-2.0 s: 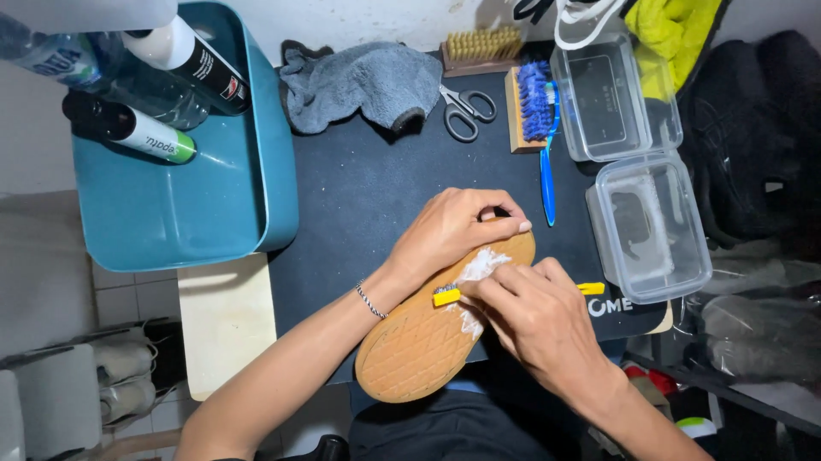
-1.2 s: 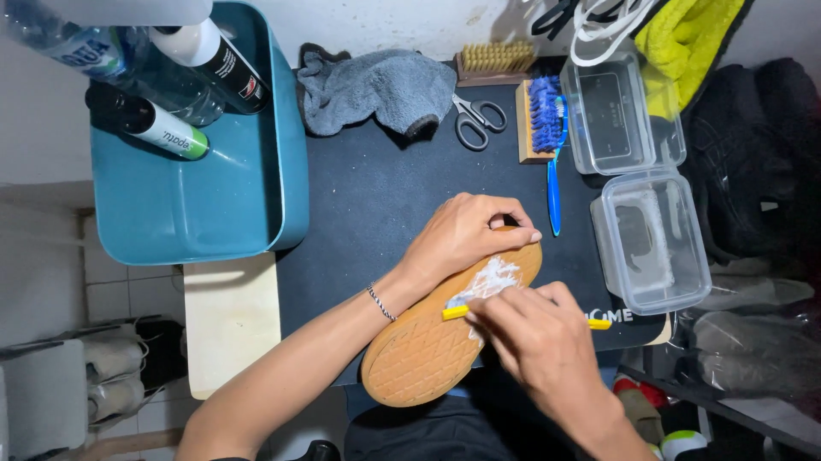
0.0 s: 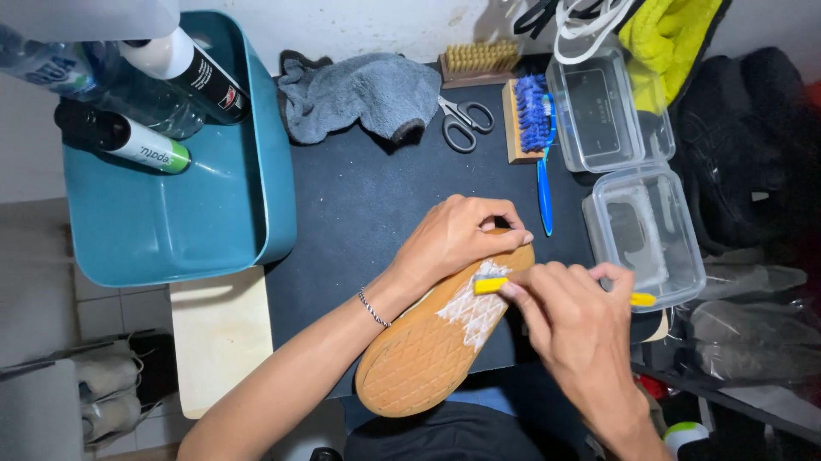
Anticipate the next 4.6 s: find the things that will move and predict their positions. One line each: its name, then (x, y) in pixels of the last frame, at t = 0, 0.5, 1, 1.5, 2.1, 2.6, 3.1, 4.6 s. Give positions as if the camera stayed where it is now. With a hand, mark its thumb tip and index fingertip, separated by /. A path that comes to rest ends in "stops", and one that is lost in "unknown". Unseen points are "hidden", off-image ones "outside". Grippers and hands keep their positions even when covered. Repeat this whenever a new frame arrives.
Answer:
yellow toothbrush: (564, 293) (521, 271) (516, 295) (574, 295) (563, 318) (561, 344) (540, 353) (579, 324)
right hand: (507, 285)/(516, 293) (501, 288)/(481, 291) (490, 311)/(472, 314) (519, 291)/(524, 296) (522, 295)/(527, 299) (524, 322)/(523, 326) (508, 343)/(516, 348) (530, 302)/(548, 315)

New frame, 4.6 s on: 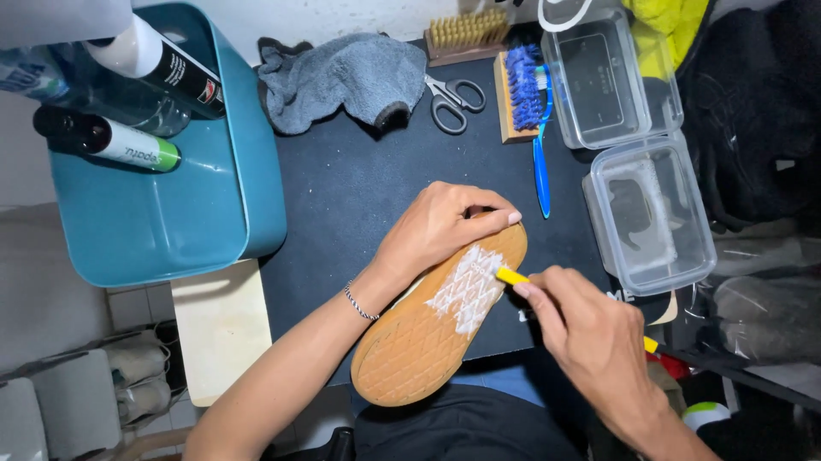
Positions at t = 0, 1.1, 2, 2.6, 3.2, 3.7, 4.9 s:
yellow toothbrush: (576, 309) (530, 313) (545, 325) (537, 344) (523, 332) (517, 320) (522, 320)
right hand: (525, 288)/(544, 300) (471, 300)/(507, 314) (491, 314)/(520, 320) (484, 333)/(518, 340) (469, 319)/(501, 325) (457, 310)/(495, 315) (464, 310)/(503, 315)

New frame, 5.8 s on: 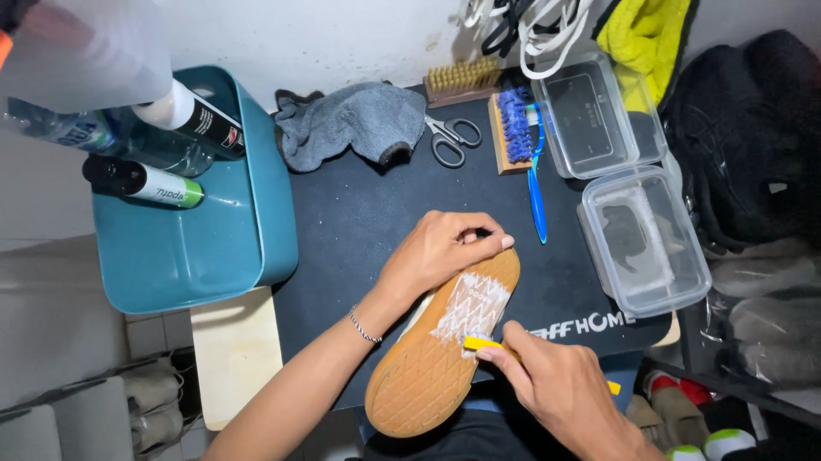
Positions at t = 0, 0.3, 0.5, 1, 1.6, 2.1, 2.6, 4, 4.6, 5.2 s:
yellow toothbrush: (541, 365) (545, 362) (565, 338) (547, 337) (537, 319) (512, 346) (550, 336) (559, 349) (562, 345) (539, 354)
right hand: (485, 356)/(521, 364) (488, 345)/(529, 355) (508, 318)/(548, 328) (487, 320)/(524, 329) (478, 303)/(518, 310) (449, 336)/(489, 341) (490, 315)/(528, 319) (499, 333)/(536, 336) (499, 333)/(535, 338) (476, 344)/(514, 344)

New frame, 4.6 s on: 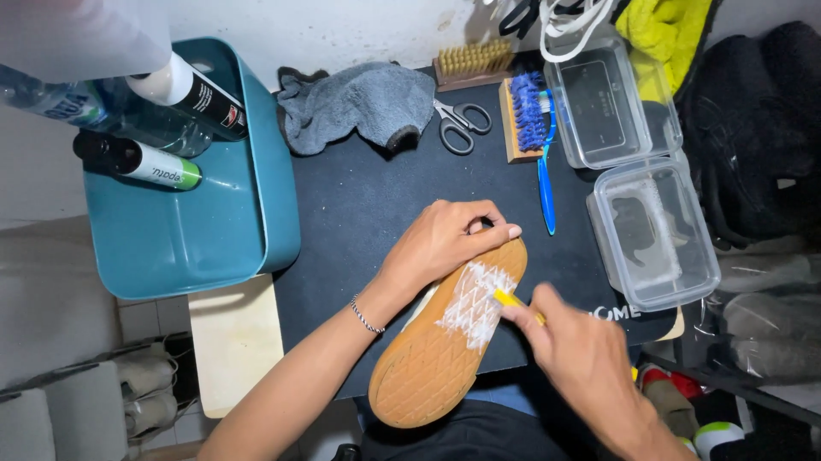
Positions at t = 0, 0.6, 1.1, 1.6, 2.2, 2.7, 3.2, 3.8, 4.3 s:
yellow toothbrush: (566, 334) (542, 343) (521, 339) (544, 306) (568, 274) (547, 260) (536, 292) (558, 314) (544, 352)
right hand: (502, 322)/(538, 327) (479, 332)/(517, 333) (453, 329)/(494, 331) (483, 291)/(522, 293) (519, 278)/(525, 278) (494, 268)/(503, 271) (487, 294)/(503, 299) (522, 298)/(524, 299) (500, 342)/(513, 349)

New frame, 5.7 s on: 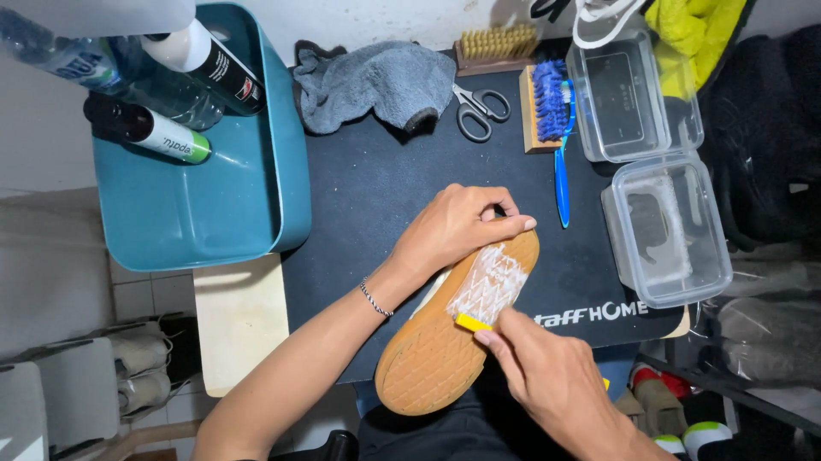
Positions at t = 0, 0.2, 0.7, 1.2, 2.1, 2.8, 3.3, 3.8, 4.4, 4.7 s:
yellow toothbrush: (531, 352) (543, 321) (546, 311) (546, 338) (556, 343) (587, 306) (590, 286) (557, 333) (584, 296) (582, 267)
left hand: (531, 222)/(509, 234) (529, 221)/(506, 234) (529, 222)/(507, 233) (531, 222)/(508, 232) (533, 222)/(509, 234) (530, 222)/(509, 234) (530, 221)/(509, 233) (532, 221)/(508, 233) (533, 218)/(514, 233) (538, 239)/(518, 255)
right hand: (485, 339)/(513, 350) (497, 300)/(527, 318) (492, 293)/(524, 308) (490, 331)/(524, 338) (508, 334)/(535, 348) (541, 289)/(555, 302) (539, 286)/(551, 297) (508, 331)/(526, 337) (539, 286)/(547, 290) (536, 272)/(531, 271)

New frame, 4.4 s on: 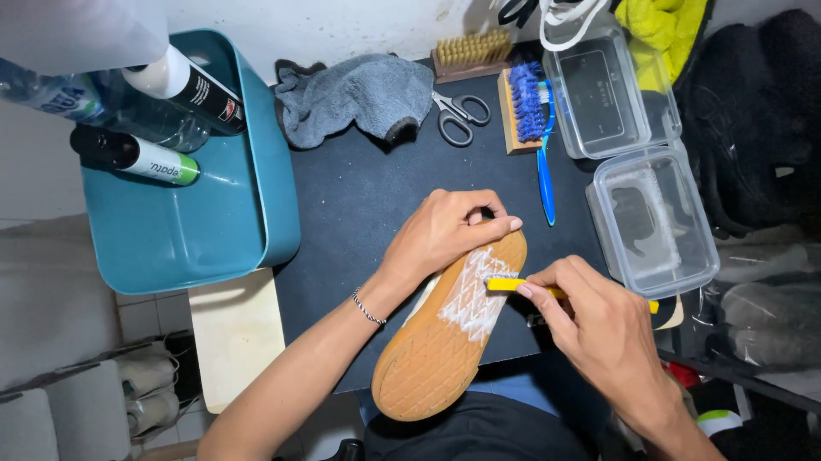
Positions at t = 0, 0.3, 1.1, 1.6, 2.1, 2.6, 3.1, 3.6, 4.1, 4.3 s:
sneaker with tan rubber sole: (448, 324) (434, 331) (431, 335) (433, 335) (433, 335) (435, 336) (447, 313) (493, 313) (484, 318) (494, 322)
yellow toothbrush: (572, 295) (566, 267) (552, 289) (516, 341) (536, 308) (513, 340) (575, 316) (563, 312) (537, 345) (558, 323)
left hand: (516, 221)/(500, 236) (523, 242)/(505, 257) (516, 241)/(501, 254) (518, 241)/(498, 257) (518, 243)/(500, 259) (520, 245)/(500, 259) (487, 199)/(483, 221) (429, 195)/(441, 214) (445, 198)/(463, 230) (441, 200)/(454, 238)
right hand: (527, 288)/(536, 291) (522, 274)/(517, 273) (506, 283)/(512, 281) (472, 336)/(476, 333) (502, 287)/(507, 287) (465, 341)/(472, 335) (562, 305)/(560, 296) (533, 295)/(532, 289) (490, 323)/(501, 331) (517, 296)/(525, 305)

